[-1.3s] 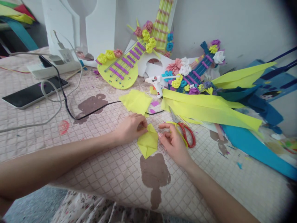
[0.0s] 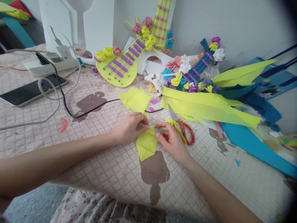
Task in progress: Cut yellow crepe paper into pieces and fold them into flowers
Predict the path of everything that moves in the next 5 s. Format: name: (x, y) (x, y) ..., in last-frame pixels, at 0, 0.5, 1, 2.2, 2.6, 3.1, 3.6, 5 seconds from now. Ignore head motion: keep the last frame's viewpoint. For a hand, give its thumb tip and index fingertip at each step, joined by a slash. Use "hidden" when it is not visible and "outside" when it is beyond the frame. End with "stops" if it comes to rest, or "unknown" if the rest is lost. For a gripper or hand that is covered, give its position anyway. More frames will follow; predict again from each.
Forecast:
folded yellow crepe paper piece: (147, 144) (146, 145) (142, 146) (160, 136) (161, 139) (147, 128) (143, 133) (145, 130)
left hand: (147, 127)/(147, 127) (147, 130)/(145, 130) (148, 131)/(151, 128) (144, 131)/(148, 125) (153, 149)/(156, 146) (140, 127)/(143, 124) (139, 124)/(140, 120) (134, 131)/(134, 133)
right hand: (157, 134)/(156, 127) (157, 133)/(156, 127) (155, 137)/(154, 129) (172, 127)/(173, 119) (175, 126)/(172, 120) (161, 135)/(160, 125) (157, 139)/(153, 139) (156, 139)/(155, 140)

